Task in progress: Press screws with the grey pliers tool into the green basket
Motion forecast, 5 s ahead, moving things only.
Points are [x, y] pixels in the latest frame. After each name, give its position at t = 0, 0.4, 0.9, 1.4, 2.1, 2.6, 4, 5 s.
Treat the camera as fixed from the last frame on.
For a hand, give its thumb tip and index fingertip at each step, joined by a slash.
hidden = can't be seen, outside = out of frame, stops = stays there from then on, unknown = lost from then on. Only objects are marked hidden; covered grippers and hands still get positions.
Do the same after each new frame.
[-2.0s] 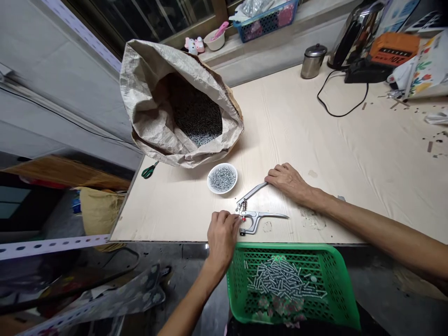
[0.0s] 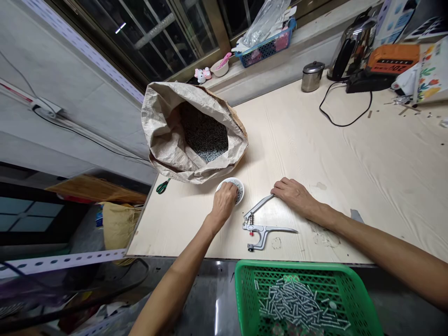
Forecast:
grey metal pliers: [258, 229] [260, 228] [262, 229] [263, 232] [265, 236] [264, 237] [258, 232] [255, 231]
small silver screw: hidden [244, 216] [252, 237] [253, 242] [255, 248] hidden hidden hidden
left hand: [234, 191]/[237, 193] [249, 218]/[248, 214] [255, 235]/[251, 242] [257, 243]/[252, 249] [259, 247]/[248, 255] unknown
right hand: [279, 192]/[275, 196] [279, 191]/[276, 195] [281, 190]/[277, 196] [281, 191]/[277, 198] [285, 250]/[275, 206] [284, 241]/[281, 219] [281, 196]/[279, 202] [280, 196]/[275, 201]

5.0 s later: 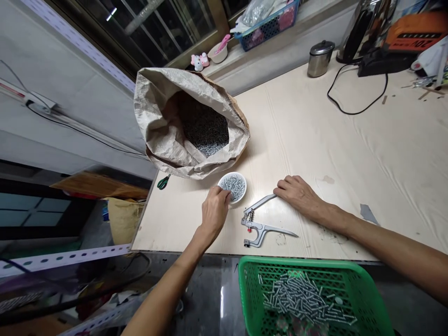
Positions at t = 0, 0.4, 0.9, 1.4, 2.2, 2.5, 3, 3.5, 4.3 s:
small silver screw: hidden hidden [246, 234] [248, 240] [250, 243] [251, 243] [250, 244] [250, 244] hidden
left hand: [229, 195]/[231, 196] [229, 191]/[232, 191] [245, 234]/[246, 236] [246, 238]/[248, 241] [251, 243]/[248, 249] [251, 242]/[249, 248] unknown
right hand: [283, 190]/[279, 195] [282, 191]/[278, 195] [281, 188]/[278, 192] [282, 189]/[276, 194] [282, 192]/[280, 198] [286, 195]/[284, 201] [283, 242]/[270, 208] [283, 236]/[284, 226] [278, 222]/[279, 224]

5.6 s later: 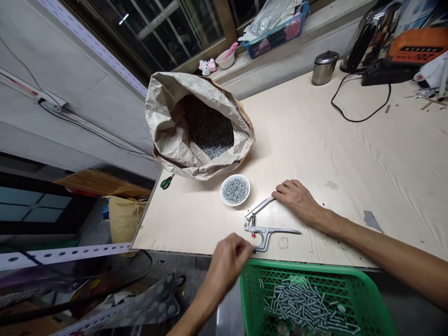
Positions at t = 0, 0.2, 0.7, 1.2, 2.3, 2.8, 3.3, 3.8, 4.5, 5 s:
grey metal pliers: [262, 230] [262, 230] [262, 230] [263, 231] [265, 235] [266, 235] [266, 235] [266, 236] [271, 231] [268, 226]
left hand: [251, 247]/[252, 256] [268, 279]/[270, 266] [227, 191]/[231, 192] [255, 238]/[252, 240] [260, 245]/[252, 253] [260, 244]/[254, 252] [259, 245]/[254, 252] [258, 244]/[253, 248] [281, 236]/[283, 216] [270, 227]/[267, 211]
right hand: [282, 194]/[277, 198] [282, 193]/[277, 197] [282, 194]/[276, 197] [282, 194]/[277, 197] [285, 197]/[282, 202] [287, 244]/[276, 204] [288, 239]/[282, 211] [286, 244]/[280, 209] [292, 238]/[287, 220] [286, 234]/[276, 210]

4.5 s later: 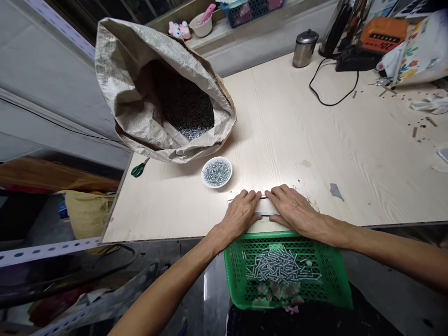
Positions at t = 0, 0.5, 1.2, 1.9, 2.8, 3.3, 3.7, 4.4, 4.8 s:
grey metal pliers: [252, 210] [249, 206] [245, 196] [243, 195] [244, 195] [244, 194] [244, 196] [246, 200] [246, 201]
small silver screw: hidden hidden hidden hidden [228, 196] [239, 206] [239, 209] [242, 214] [242, 216]
left hand: [261, 213]/[263, 195] [251, 205]/[247, 191] [223, 217]/[223, 223] [206, 173]/[205, 175] [231, 195]/[229, 195] [243, 203]/[236, 209] [247, 207]/[237, 216] [249, 212]/[238, 220] [247, 211]/[239, 223]
right hand: [270, 214]/[266, 198] [265, 211]/[256, 190] [261, 188]/[261, 191] [261, 188]/[261, 191] [262, 185]/[262, 191] [262, 185]/[263, 191] [263, 185]/[264, 192] [265, 202]/[249, 175] [266, 201]/[257, 181]

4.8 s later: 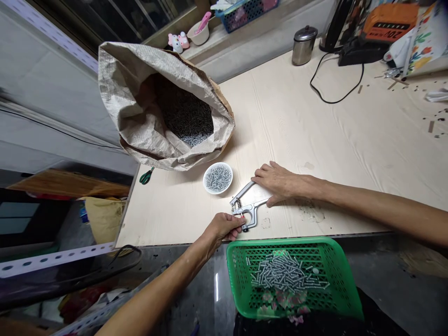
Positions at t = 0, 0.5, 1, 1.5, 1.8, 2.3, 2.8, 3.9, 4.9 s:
left hand: [249, 217]/[241, 229] [260, 206]/[258, 185] [261, 203]/[259, 205] [233, 214]/[231, 222] [241, 217]/[236, 223] [232, 215]/[234, 208] [218, 183]/[222, 186] [239, 211]/[237, 214] [245, 213]/[240, 219]
right hand: [268, 206]/[258, 185] [267, 204]/[259, 186] [264, 198]/[267, 199] [265, 207]/[262, 197] [261, 202]/[263, 201] [263, 194]/[267, 196] [262, 194]/[266, 195] [265, 196]/[267, 202] [263, 196]/[267, 202]

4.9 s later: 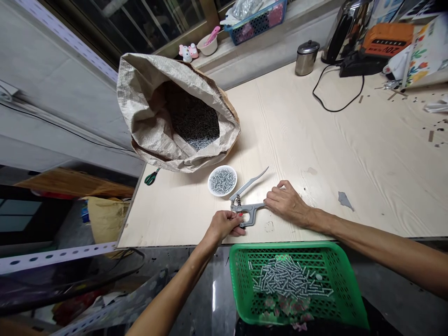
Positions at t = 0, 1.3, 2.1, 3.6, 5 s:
left hand: [249, 216]/[243, 222] [259, 213]/[255, 198] [271, 216]/[274, 209] [212, 179]/[211, 181] [236, 216]/[235, 220]
right hand: [267, 199]/[270, 206] [267, 209]/[263, 193] [269, 190]/[270, 188] [272, 177]/[267, 183] [268, 175]/[260, 180]

